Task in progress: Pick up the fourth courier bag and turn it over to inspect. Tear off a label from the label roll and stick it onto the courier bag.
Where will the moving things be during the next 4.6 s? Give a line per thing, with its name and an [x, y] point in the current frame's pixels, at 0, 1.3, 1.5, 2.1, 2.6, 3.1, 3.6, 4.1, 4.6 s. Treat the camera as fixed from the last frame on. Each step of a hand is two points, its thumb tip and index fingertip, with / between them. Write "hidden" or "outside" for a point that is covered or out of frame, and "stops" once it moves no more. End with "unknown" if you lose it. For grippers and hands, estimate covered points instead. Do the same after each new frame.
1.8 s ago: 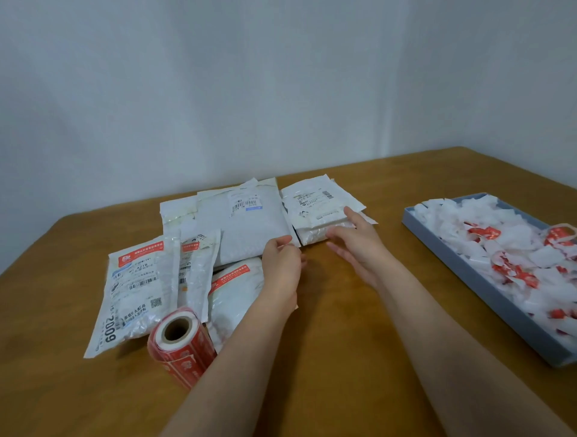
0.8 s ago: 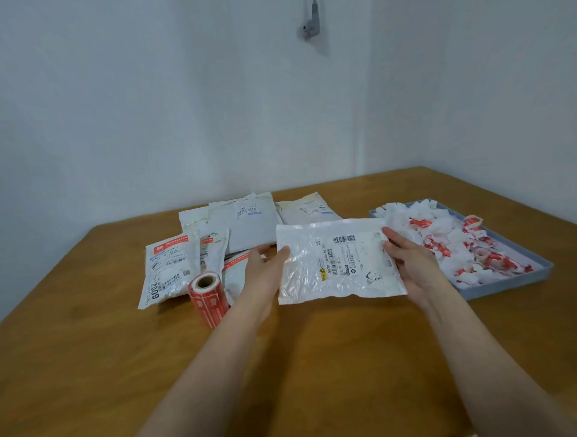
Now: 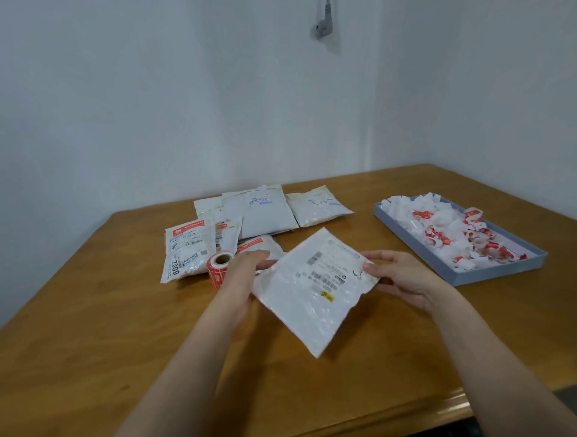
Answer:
white courier bag with yellow sticker: [316, 288] [317, 320] [315, 318] [323, 320] [309, 316] stops
roll of red labels: [221, 269] [221, 269] [221, 269] [221, 269] [226, 274] [229, 276] [231, 280] [234, 283] [235, 283]
left hand: [274, 256]/[274, 257] [289, 286]/[288, 270] [284, 279]/[287, 266] [282, 281]/[274, 263] [222, 253]/[223, 245] [218, 277]/[229, 259] [225, 279]/[224, 264] [234, 270]/[236, 259] [235, 268]/[236, 265]
right hand: [360, 269]/[356, 257] [319, 267]/[316, 252] [319, 262]/[317, 250] [332, 270]/[327, 258] [277, 241]/[270, 233] [246, 274]/[237, 262] [234, 274]/[237, 261] [241, 266]/[240, 266] [238, 266]/[239, 270]

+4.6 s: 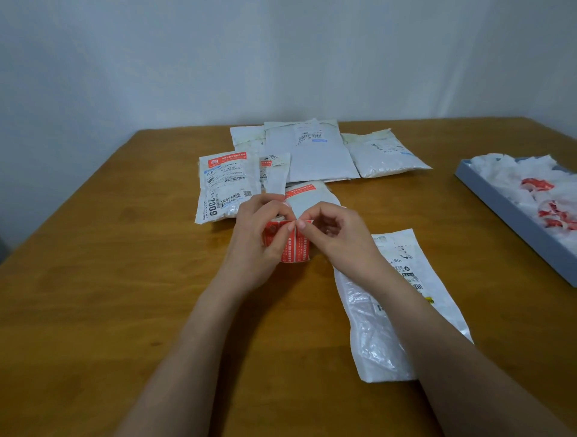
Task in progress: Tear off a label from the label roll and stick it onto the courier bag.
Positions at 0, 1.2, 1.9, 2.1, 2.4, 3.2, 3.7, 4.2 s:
red label sticker: [303, 241] [306, 243] [306, 236] [308, 236] [308, 235] [312, 234] stops
left hand: [292, 222]/[294, 219] [290, 223]/[288, 210] [293, 222]/[287, 215] [294, 222]/[286, 213] [297, 225]/[286, 193] [302, 230]/[298, 202] [305, 238]/[290, 193] [303, 238]/[293, 202]
right hand: [297, 220]/[297, 226] [304, 220]/[306, 222] [312, 216]/[312, 220] [308, 229]/[312, 222] [307, 227]/[309, 226] [311, 225]/[314, 228] [309, 236]/[310, 217] [313, 235]/[315, 217]

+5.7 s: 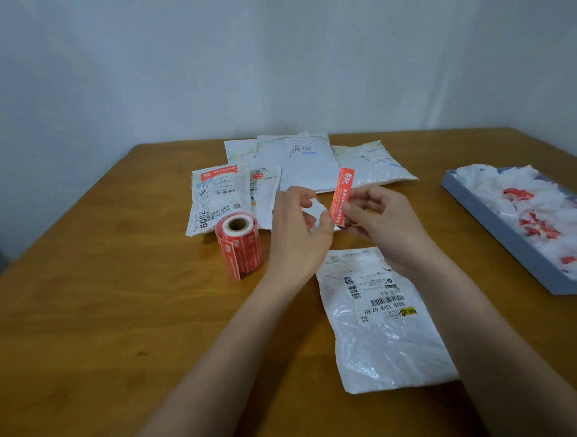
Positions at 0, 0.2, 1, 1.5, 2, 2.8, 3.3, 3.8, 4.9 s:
red label sticker: [342, 196] [352, 209] [357, 209] [353, 217] [343, 227] [344, 225] [343, 225] [341, 222] [360, 209]
left hand: [325, 208]/[318, 193] [331, 223]/[325, 212] [343, 236]/[344, 236] [336, 233]/[339, 230] [340, 231]/[343, 231] [336, 231]/[341, 227] [338, 229]/[342, 228] [339, 227]/[341, 226] [330, 230]/[333, 228]
right hand: [342, 206]/[341, 197] [352, 220]/[350, 207] [348, 217]/[360, 200] [362, 215]/[381, 192] [337, 225]/[337, 223] [337, 226]/[337, 221] [342, 224]/[340, 222] [340, 221]/[339, 224] [386, 201]/[384, 201]

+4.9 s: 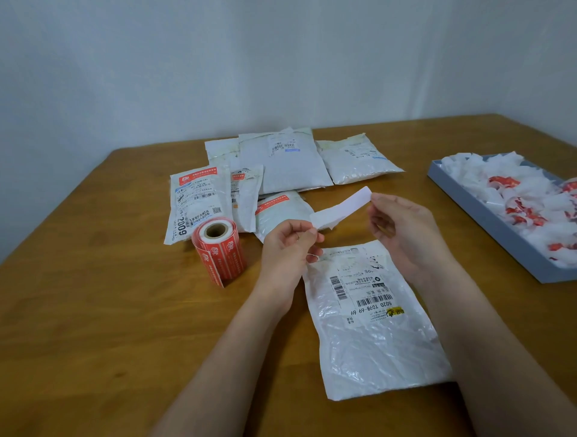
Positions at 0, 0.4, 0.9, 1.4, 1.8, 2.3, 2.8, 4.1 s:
red label sticker: [343, 207] [365, 200] [411, 185] [412, 181] [387, 187] [347, 211] [337, 227] [344, 229]
white label backing paper: [319, 224] [321, 221] [333, 224] [368, 225] stops
left hand: [314, 231]/[317, 228] [313, 231]/[317, 228] [327, 226]/[331, 225] [357, 205]/[361, 205] [339, 204]/[341, 205] [302, 218]/[311, 229] [317, 224]/[320, 236] [326, 229]/[323, 239]
right hand: [370, 198]/[368, 198] [391, 189]/[391, 191] [431, 188]/[432, 186] [415, 190]/[419, 185] [397, 193]/[393, 187] [365, 203]/[358, 197] [350, 216]/[342, 206] [363, 224]/[362, 224]

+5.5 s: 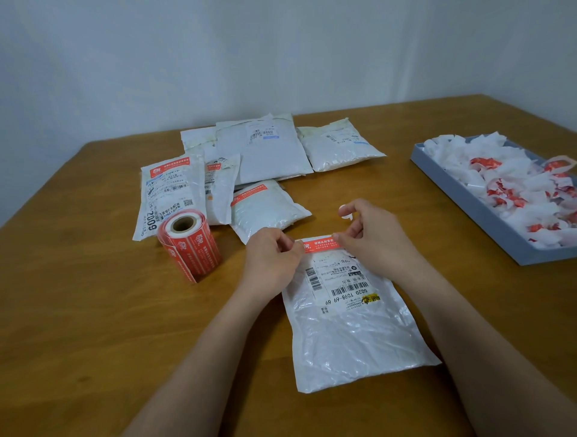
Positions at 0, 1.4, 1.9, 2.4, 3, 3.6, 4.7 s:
right hand: [330, 234]/[336, 212] [332, 238]/[331, 218] [332, 239]/[331, 219] [330, 239]/[331, 219] [330, 235]/[343, 216] [329, 236]/[343, 214] [333, 241]/[350, 225]

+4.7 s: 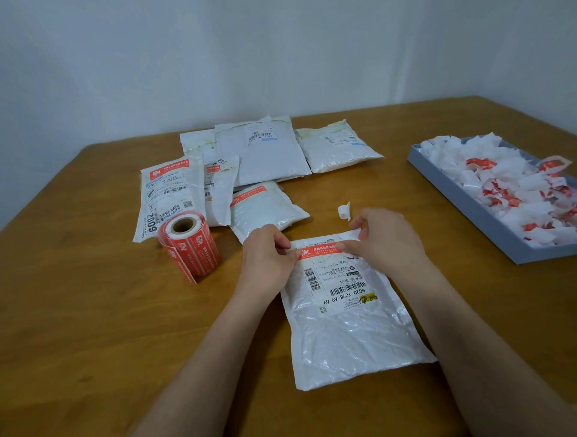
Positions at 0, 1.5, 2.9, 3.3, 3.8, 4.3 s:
left hand: [299, 246]/[292, 243] [295, 262]/[311, 238] [296, 264]/[312, 247] [302, 260]/[311, 248] [300, 258]/[310, 245] [295, 254]/[298, 245]
right hand: [332, 242]/[349, 225] [356, 256]/[325, 227] [346, 255]/[308, 243] [345, 253]/[314, 242] [355, 251]/[328, 240] [359, 248]/[341, 240]

